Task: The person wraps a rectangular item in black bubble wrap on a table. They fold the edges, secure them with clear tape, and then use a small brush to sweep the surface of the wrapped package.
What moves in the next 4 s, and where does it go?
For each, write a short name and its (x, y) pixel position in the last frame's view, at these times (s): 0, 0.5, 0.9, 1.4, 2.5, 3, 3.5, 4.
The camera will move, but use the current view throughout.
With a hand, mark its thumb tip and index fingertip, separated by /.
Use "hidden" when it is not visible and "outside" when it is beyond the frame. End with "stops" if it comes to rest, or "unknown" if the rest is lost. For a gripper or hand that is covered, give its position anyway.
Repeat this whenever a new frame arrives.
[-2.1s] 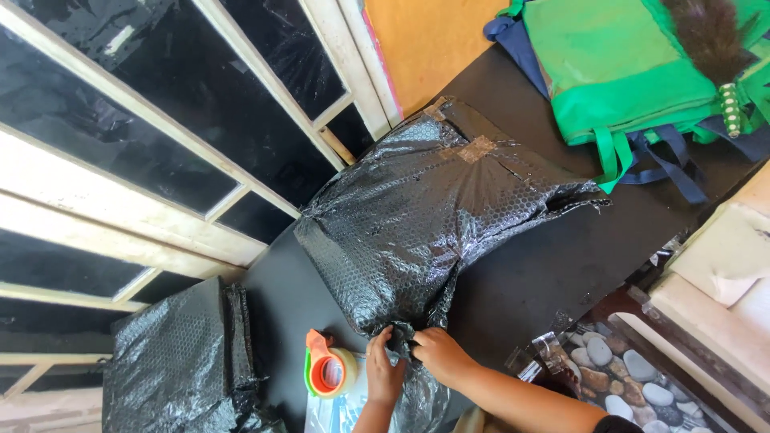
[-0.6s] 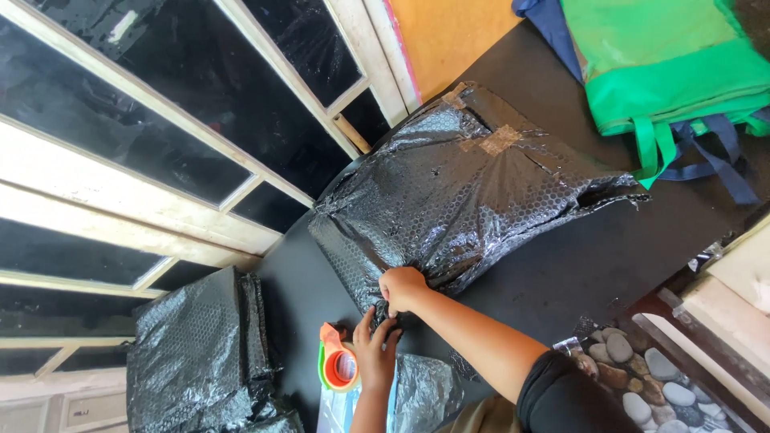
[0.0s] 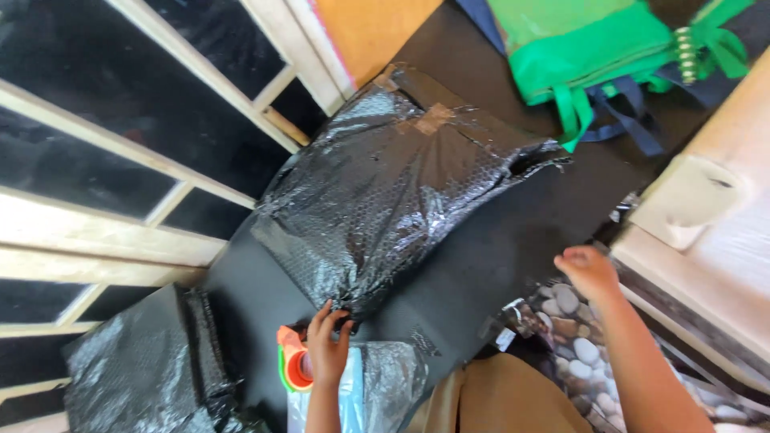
black bubble-wrapped package: (387, 192) (386, 193) (387, 192) (386, 191) (383, 189) (386, 193) (386, 188) (399, 206)
piece of clear tape: hidden (521, 321) (457, 318) (355, 297) (355, 300) hidden hidden hidden
left hand: (348, 321)/(344, 314) (352, 322)/(347, 315) (349, 307)/(346, 313) (349, 309)/(345, 312) (354, 290)/(343, 315) (332, 300)/(333, 310) (373, 305)/(370, 274) (461, 277)/(449, 259)
right hand: (552, 257)/(560, 255) (529, 316)/(531, 316) (461, 318)/(462, 320) (362, 307)/(366, 307) (367, 315)/(365, 304) (459, 257)/(454, 247) (551, 185)/(554, 152) (562, 264)/(564, 260)

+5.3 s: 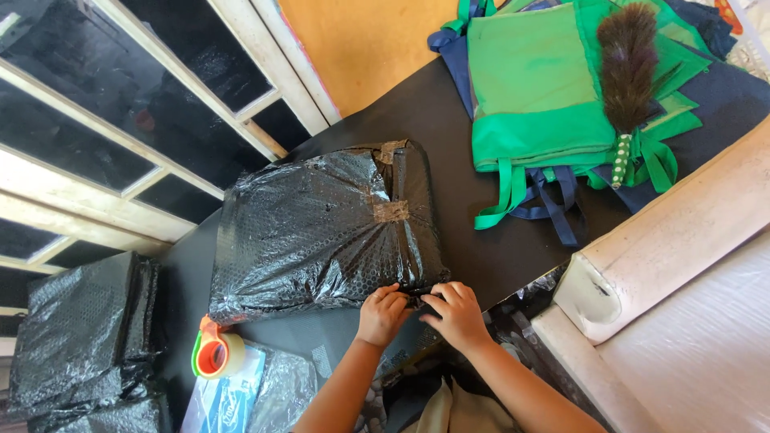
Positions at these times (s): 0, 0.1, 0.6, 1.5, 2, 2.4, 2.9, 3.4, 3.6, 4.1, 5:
black bubble-wrapped package: (325, 235) (324, 235) (327, 232) (325, 235) (321, 238) (320, 243) (317, 244) (314, 247) (316, 243) stops
piece of clear tape: hidden hidden hidden hidden (384, 372) (384, 374) (394, 365) (406, 285) (412, 275) (413, 274) (424, 275)
left hand: (415, 304)/(407, 304) (412, 303)/(403, 302) (410, 300)/(401, 295) (402, 287)/(390, 264) (402, 283)/(391, 267) (402, 285)/(391, 266) (403, 284)/(392, 265) (402, 286)/(392, 264) (401, 284)/(392, 263) (403, 283)/(394, 261) (414, 271)/(413, 268)
right hand: (425, 313)/(424, 299) (422, 307)/(424, 295) (420, 297)/(424, 293) (417, 291)/(436, 276) (398, 378)/(409, 366) (388, 382)/(392, 381) (394, 378)/(399, 379) (406, 295)/(413, 291) (407, 293)/(415, 289) (414, 290)/(432, 288) (418, 293)/(438, 291)

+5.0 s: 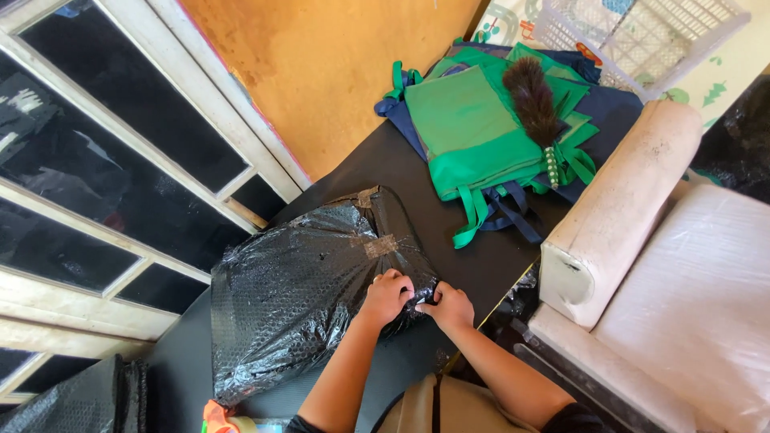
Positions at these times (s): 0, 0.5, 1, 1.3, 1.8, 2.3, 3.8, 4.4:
black bubble-wrapped package: (315, 291) (314, 295) (309, 294) (314, 292) (319, 288) (332, 279) (337, 289) (336, 279)
piece of clear tape: (420, 297) (417, 297) hidden hidden hidden hidden (425, 241) (425, 241)
left hand: (410, 295)/(409, 292) (405, 287)/(402, 290) (396, 282)/(394, 265) (411, 306)/(404, 286) (325, 295)/(317, 284) (276, 361)/(248, 372) (232, 429)/outside (271, 389)/(249, 389)
right hand: (420, 310)/(437, 303) (419, 311)/(437, 303) (415, 306)/(410, 282) (416, 306)/(409, 285) (417, 312)/(412, 285) (432, 263)/(422, 240) (461, 285)/(461, 276) (544, 176)/(562, 173)

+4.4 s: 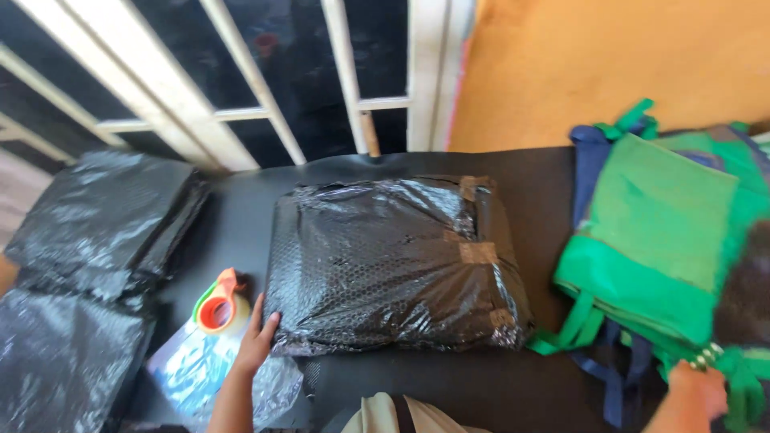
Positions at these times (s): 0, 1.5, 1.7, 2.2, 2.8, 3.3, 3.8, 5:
feather duster with green handle: (740, 307) (391, 211) (316, 286) (345, 299) (373, 321) (394, 284) (426, 294) (502, 274)
left hand: (276, 314)/(262, 294) (325, 316)/(308, 284) (325, 318)/(309, 302) (322, 323)/(308, 313) (327, 317)/(304, 284) (327, 316)/(308, 285) (328, 317)/(308, 285) (319, 327)/(303, 289)
right hand: (682, 360)/(705, 376) (437, 275)/(436, 254) (427, 313)/(416, 298) (457, 326)/(443, 311) (487, 341)/(473, 325) (502, 332)/(491, 316) (531, 353)/(519, 334) (556, 365)/(555, 349)

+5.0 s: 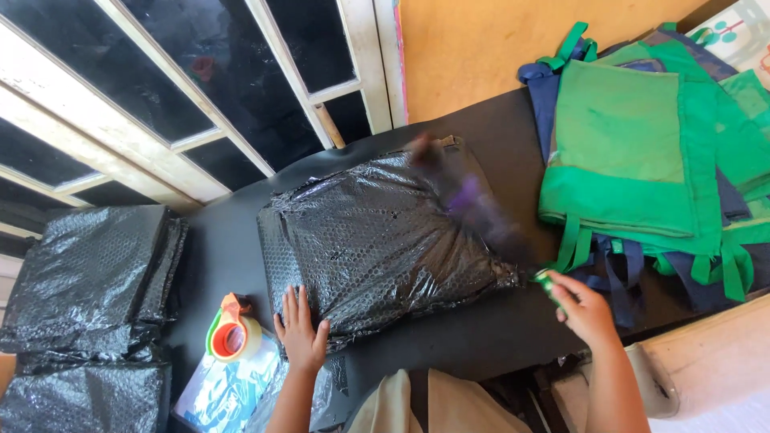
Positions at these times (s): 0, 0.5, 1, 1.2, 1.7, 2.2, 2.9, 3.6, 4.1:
black bubble-wrapped package: (383, 243) (390, 244) (388, 250) (408, 293) (394, 261) (396, 258) (387, 261) stops
feather duster with green handle: (481, 216) (619, 215) (619, 215) (619, 215) (619, 215) (619, 211) (359, 239) (366, 208) (403, 206)
left hand: (327, 322)/(301, 290) (303, 336)/(270, 322) (274, 338)/(262, 325) (167, 388)/(217, 349) (297, 315)/(263, 300) (291, 322)/(271, 313) (376, 347)/(363, 307) stops
right hand: (556, 288)/(552, 274) (550, 278)/(577, 257) (524, 269)/(527, 262) (621, 282)/(596, 254) (498, 257)/(518, 226) (599, 288)/(613, 292) (450, 267)/(440, 253) (449, 270)/(442, 254) (482, 277)/(477, 259)

